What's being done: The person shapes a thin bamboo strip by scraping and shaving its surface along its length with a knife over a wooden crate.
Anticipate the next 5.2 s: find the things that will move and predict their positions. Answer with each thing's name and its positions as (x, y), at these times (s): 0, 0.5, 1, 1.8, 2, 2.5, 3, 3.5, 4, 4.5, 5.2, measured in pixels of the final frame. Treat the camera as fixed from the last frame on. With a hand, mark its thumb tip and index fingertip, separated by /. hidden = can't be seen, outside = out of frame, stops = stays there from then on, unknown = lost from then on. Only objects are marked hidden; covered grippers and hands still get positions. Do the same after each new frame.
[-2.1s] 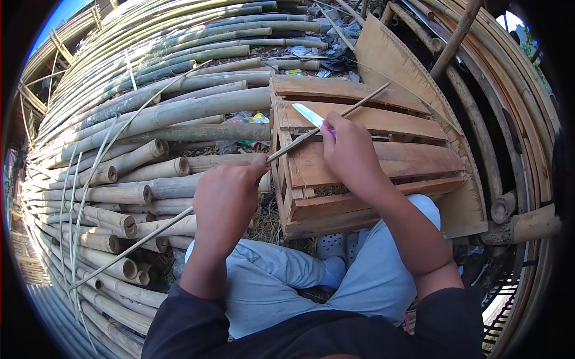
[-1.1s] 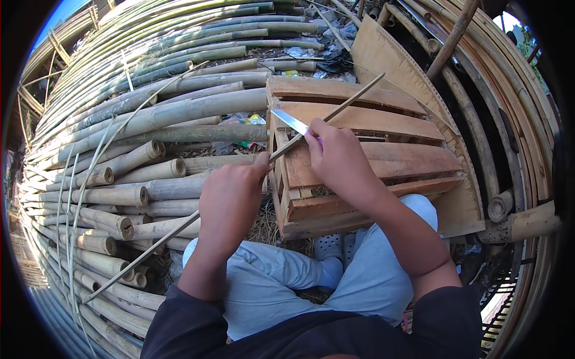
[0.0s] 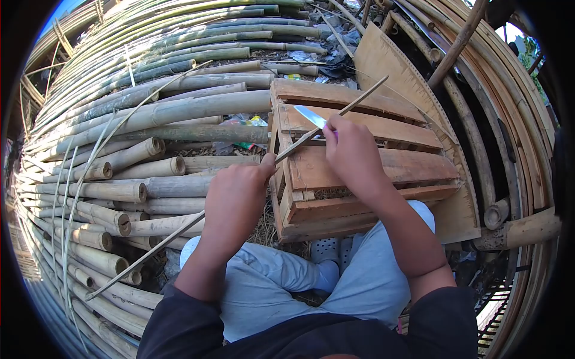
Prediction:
thin bamboo strip: (279, 158) (276, 161) (268, 159) (254, 161) (263, 160) (279, 158) (284, 168) (282, 165) (287, 167) (303, 154) (288, 152)
knife with pink handle: (322, 123) (313, 131) (334, 113) (308, 119) (302, 120) (350, 99) (368, 106) (361, 111) (361, 115) (368, 113) (353, 104)
left hand: (266, 173)/(271, 164) (266, 172)/(266, 162) (263, 168)/(254, 169) (246, 171)/(236, 163) (264, 169)/(253, 163) (272, 168)/(271, 156) (277, 180)/(276, 166) (272, 174)/(271, 163) (279, 173)/(270, 173) (295, 161)/(288, 158) (289, 158)/(285, 148)
right hand: (320, 131)/(324, 135) (322, 145)/(325, 143) (338, 121)/(345, 113) (310, 134)/(319, 126) (304, 137)/(314, 128) (355, 101)/(355, 110) (372, 107)/(377, 123) (363, 110)/(370, 126) (365, 113)/(369, 130) (373, 115)/(377, 126) (355, 116)/(355, 106)

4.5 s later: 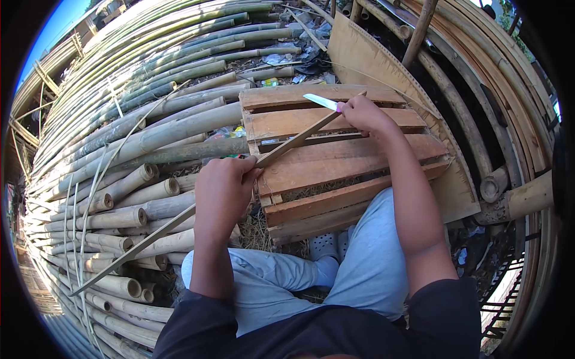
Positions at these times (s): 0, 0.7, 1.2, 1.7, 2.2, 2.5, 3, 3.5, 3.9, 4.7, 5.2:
knife with pink handle: (334, 106) (318, 101) (315, 99) (337, 94) (331, 101) (333, 105) (333, 104) (326, 105) (331, 103) (322, 108) (311, 114)
left hand: (257, 169)/(251, 167) (250, 167)/(246, 159) (252, 171)/(247, 164) (250, 174)/(252, 163) (257, 165)/(254, 166) (245, 171)/(243, 170) (250, 171)/(245, 174) (252, 169)/(246, 174) (252, 171)/(248, 173) stops
right hand: (338, 108)/(346, 118) (321, 112)/(321, 102) (317, 101)/(321, 100) (339, 91)/(347, 101) (333, 99)/(339, 113) (336, 102)/(343, 114) (335, 99)/(344, 120) (329, 101)/(336, 119) (328, 101)/(335, 122) (318, 104)/(333, 121) (310, 114)/(322, 124)

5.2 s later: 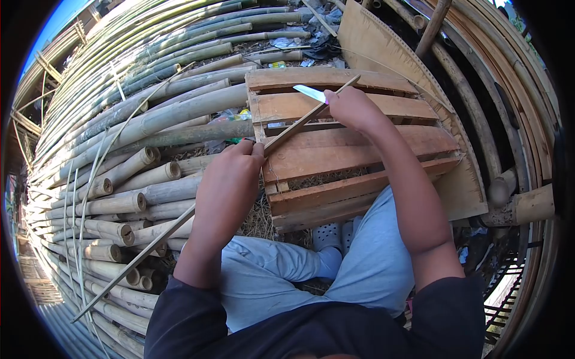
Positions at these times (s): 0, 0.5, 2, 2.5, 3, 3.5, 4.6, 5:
knife with pink handle: (322, 97) (323, 97) (313, 106) (307, 108) (302, 111) (297, 113) (300, 114) (277, 129)
left hand: (261, 156)/(257, 155) (259, 160)/(260, 152) (257, 163)/(259, 153) (257, 165)/(259, 156) (253, 171)/(257, 154) (258, 165)/(260, 156) stops
right hand: (321, 96)/(333, 108) (324, 96)/(335, 117) (316, 99)/(327, 122) (309, 104)/(323, 126) (306, 103)/(318, 127) (302, 108)/(316, 129) (303, 113)/(316, 136) (285, 125)/(298, 147)

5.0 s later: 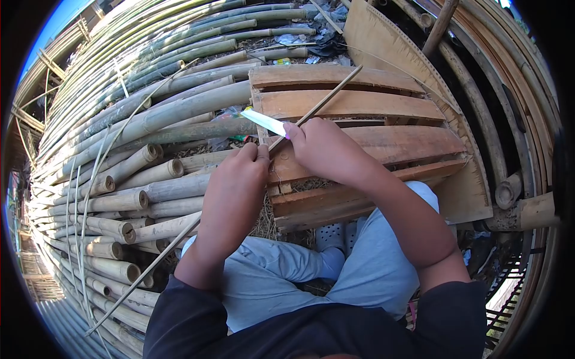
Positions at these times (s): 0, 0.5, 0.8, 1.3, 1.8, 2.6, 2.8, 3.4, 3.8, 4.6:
thin bamboo strip: (272, 146) (272, 147) (272, 146) (271, 149) (267, 148) (269, 149) (269, 149) (271, 145) (246, 134) (226, 129)
knife with pink handle: (280, 128) (276, 132) (282, 125) (271, 139) (268, 118) (268, 119) (271, 122) (315, 77) (332, 121) (347, 96)
left hand: (260, 167)/(262, 158) (260, 167)/(264, 154) (259, 168)/(264, 156) (263, 165)/(265, 156) (260, 165)/(263, 159) (259, 167)/(263, 158) (259, 170)/(263, 155) (269, 158)/(262, 149) (240, 145)/(232, 145) (222, 141)/(211, 142)
right hand: (288, 125)/(302, 147) (283, 128)/(301, 152) (288, 122)/(303, 148) (277, 136)/(295, 163) (267, 141)/(272, 136) (269, 139)/(279, 146) (269, 144)/(282, 153) (318, 92)/(326, 108) (344, 120)/(339, 116) (356, 107)/(364, 107)

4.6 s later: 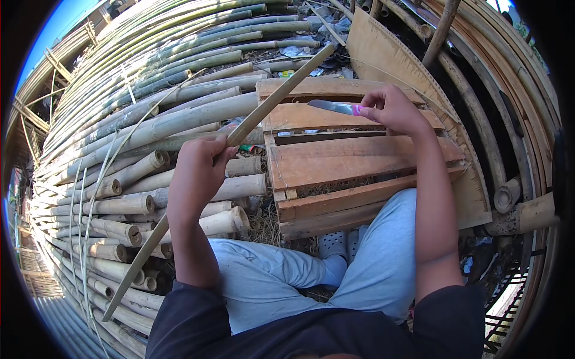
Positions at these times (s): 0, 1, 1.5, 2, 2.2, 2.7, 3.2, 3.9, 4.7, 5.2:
thin bamboo strip: (236, 137) (216, 185) (268, 158) (267, 153) (267, 155) (270, 153) (266, 155) (268, 155) stops
knife with pink handle: (349, 109) (318, 121) (303, 124) (328, 89) (348, 78) (361, 72) (355, 86) (358, 76) (348, 74) (349, 71)
left hand: (232, 148)/(222, 150) (210, 201)/(200, 197) (267, 168)/(260, 158) (264, 161)/(253, 169) stops
right hand: (358, 119)/(365, 119) (324, 132)/(333, 123) (318, 123)/(316, 120) (335, 97)/(335, 90) (357, 88)/(354, 90) (366, 75)/(370, 95) (361, 88)/(359, 104) (363, 78)/(365, 99) (353, 77)/(355, 93) (352, 72)/(354, 91)

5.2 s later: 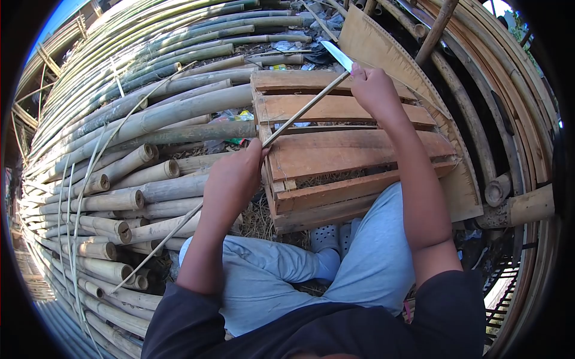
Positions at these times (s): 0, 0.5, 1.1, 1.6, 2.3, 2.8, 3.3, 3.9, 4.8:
knife with pink handle: (348, 65) (336, 71) (327, 78) (286, 115) (289, 114) (282, 122) (281, 124) (310, 91) (304, 93)
right hand: (351, 65)/(352, 84) (338, 75)/(342, 94) (331, 79)/(338, 101) (298, 107)/(307, 128) (310, 123)/(313, 117) (292, 127)/(306, 129) (297, 115)/(310, 133) (319, 87)/(331, 108) (311, 83)/(323, 98)

